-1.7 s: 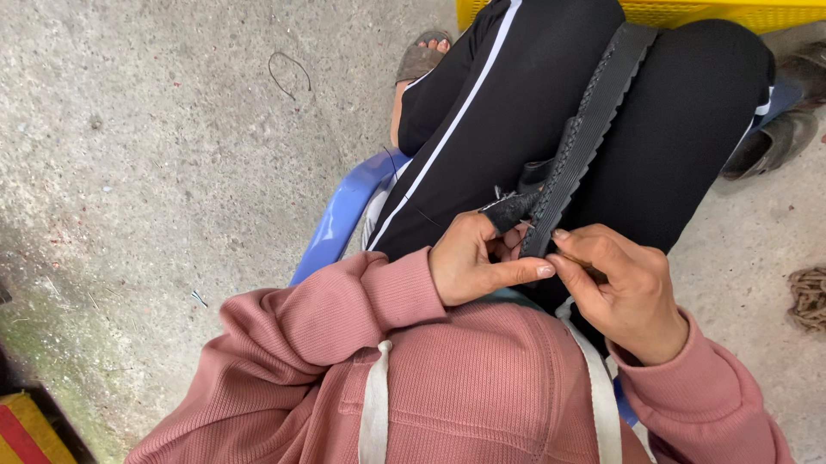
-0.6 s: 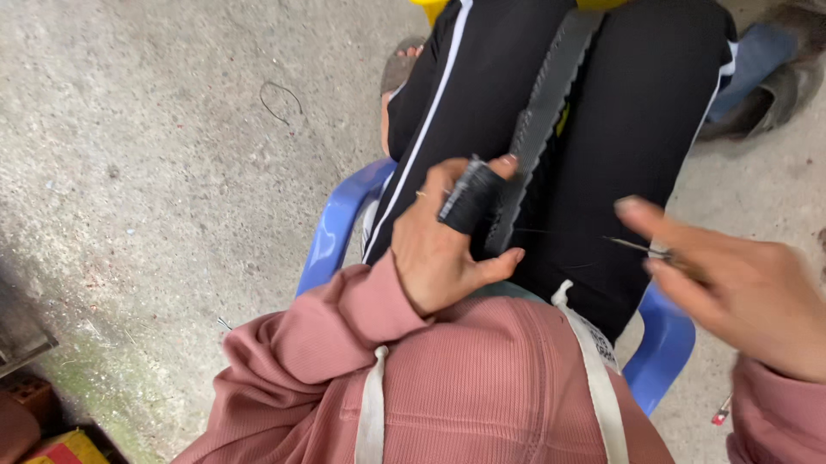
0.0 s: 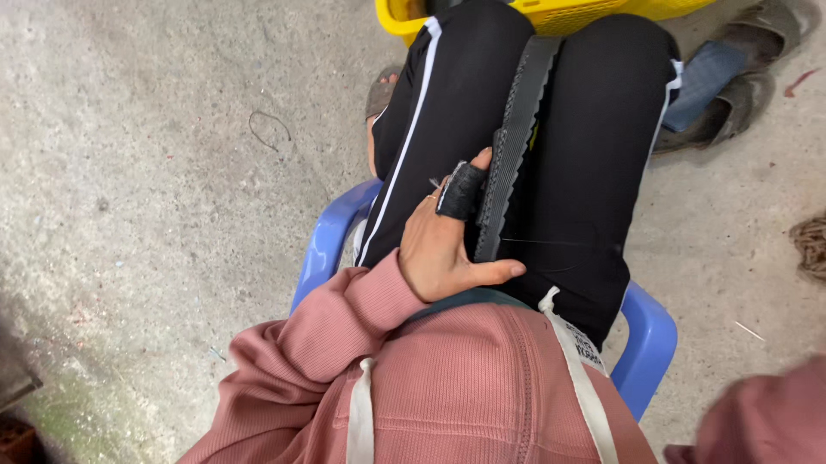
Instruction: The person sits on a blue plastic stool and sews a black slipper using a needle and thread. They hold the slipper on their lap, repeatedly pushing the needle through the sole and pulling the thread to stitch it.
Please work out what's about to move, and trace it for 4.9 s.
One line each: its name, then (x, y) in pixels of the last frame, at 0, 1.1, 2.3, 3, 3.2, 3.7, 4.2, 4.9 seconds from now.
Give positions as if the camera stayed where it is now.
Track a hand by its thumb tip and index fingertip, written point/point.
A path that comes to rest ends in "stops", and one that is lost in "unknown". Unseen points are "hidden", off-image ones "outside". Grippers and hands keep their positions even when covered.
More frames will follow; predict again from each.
black rubber slipper: (514, 144) (545, 216) (568, 229) (538, 183) (538, 183) (548, 175) (550, 175) (544, 183)
wooden-handled stitching awl: hidden (820, 255) hidden (579, 192) (573, 193) (573, 187) (569, 188) (594, 200)
black sewing thread: hidden hidden (302, 174) (497, 191) (480, 175) (524, 176) (524, 176) (531, 173)
left hand: (518, 266)/(485, 153) (577, 176)/(560, 67) (98, 181)/(79, 175) (455, 210)/(414, 223) (396, 168)/(367, 144) (558, 218)/(564, 83) (561, 213)/(565, 83) (526, 208)/(513, 156)

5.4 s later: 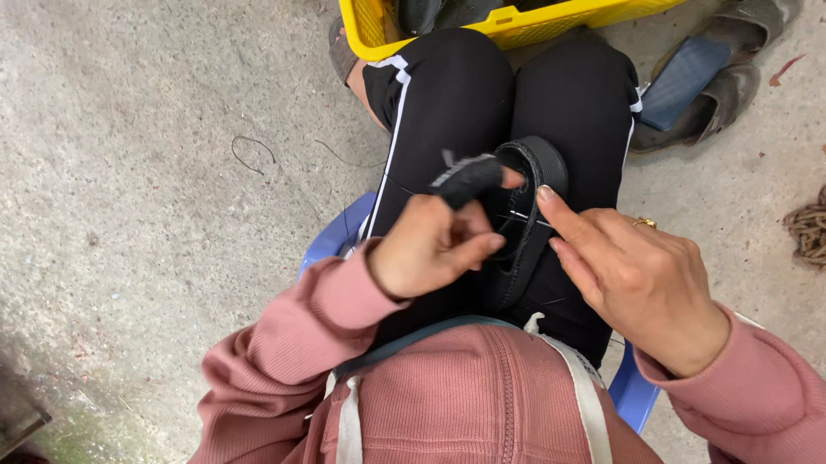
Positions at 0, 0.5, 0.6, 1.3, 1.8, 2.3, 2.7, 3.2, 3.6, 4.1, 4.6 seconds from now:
wooden-handled stitching awl: (547, 224) (638, 308) (663, 331) (600, 304) (652, 250) (629, 241) (576, 214) (554, 218) (555, 207) (565, 216) (580, 219)
black sewing thread: (503, 219) (585, 241) (573, 242) (482, 181) (568, 243) (474, 148) (377, 161) (503, 209) (503, 209) (513, 210) (523, 211)
left hand: (504, 237)/(514, 176) (523, 223)/(552, 190) (467, 173)/(476, 164) (568, 364)/(581, 328) (500, 183)/(529, 170) outside (267, 108)/(283, 102) (538, 249)/(525, 129) (551, 244)/(537, 126) (500, 268)/(502, 234) (519, 249)/(530, 167)
right hand: (563, 236)/(546, 195) (688, 329)/(663, 294) (653, 332)/(638, 330) (584, 302)/(545, 262) (645, 240)/(644, 235) (588, 228)/(605, 259) (603, 251)/(586, 201) (598, 252)/(563, 210) (587, 238)/(566, 207) (567, 235)/(584, 227) (606, 237)/(563, 189)

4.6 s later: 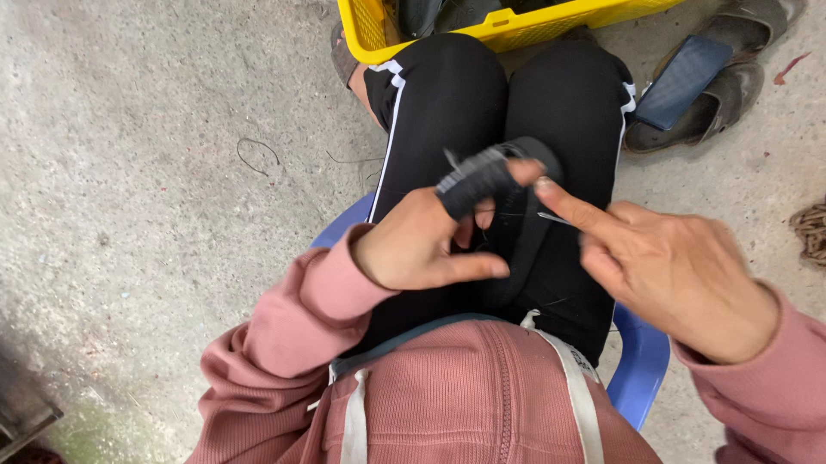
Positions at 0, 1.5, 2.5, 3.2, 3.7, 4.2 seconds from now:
wooden-handled stitching awl: (565, 223) hidden (630, 226) (545, 217) (530, 204) (568, 219)
black sewing thread: (508, 215) (636, 201) (459, 195) (493, 213) (493, 213) (334, 170)
left hand: (503, 252)/(513, 173) (450, 296)/(468, 289) (377, 179)/(368, 146) (524, 249)/(518, 134) (527, 246)/(521, 134) (484, 216)/(494, 195)
right hand: (590, 240)/(548, 194) (770, 182)/(780, 165) (619, 232)/(603, 199) (590, 245)/(552, 208) (541, 227)/(563, 227) (551, 227)/(556, 190)

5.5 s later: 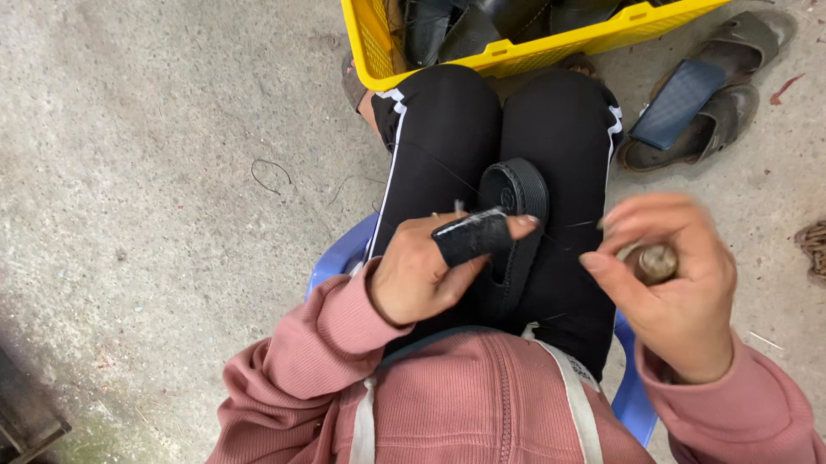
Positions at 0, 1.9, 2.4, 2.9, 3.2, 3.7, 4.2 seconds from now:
black rubber slipper: (514, 242) (505, 260) (496, 254) (503, 238) (505, 234) (523, 219) (517, 222)
wooden-handled stitching awl: (648, 260) (576, 171) (569, 240) (559, 246) (527, 246) (542, 230) (551, 232)
black sewing thread: (568, 237) (374, 181) (379, 264) (402, 219) (468, 241) (468, 241) (439, 225)
left hand: (487, 248)/(520, 227) (15, 150)/(26, 161) (457, 347)/(454, 314) (220, 211)/(200, 187) (511, 271)/(496, 157) (537, 255)/(525, 154) (230, 247)/(216, 243)
right hand: (581, 254)/(591, 245) (537, 182)/(545, 141) (532, 228)/(532, 196) (585, 284)/(573, 240) (568, 276)/(535, 238) (555, 251)/(552, 234) (555, 248)/(572, 240)

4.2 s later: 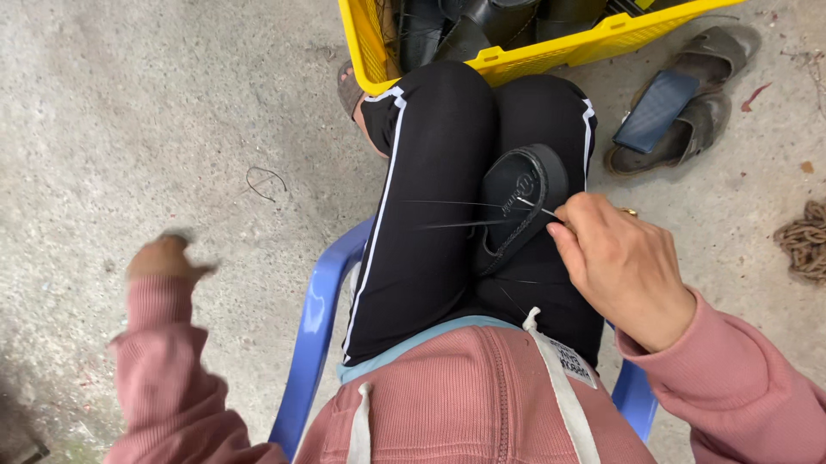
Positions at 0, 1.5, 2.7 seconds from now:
black rubber slipper: (519, 206) (519, 209) (507, 189)
wooden-handled stitching awl: (552, 215) (618, 288) hidden
black sewing thread: (439, 223) (567, 235) (626, 183)
left hand: (231, 244)/(216, 240) (503, 188)/(539, 168) (466, 274)/(501, 268)
right hand: (557, 230)/(573, 222) (646, 313)/(619, 284) (782, 163)/(791, 135)

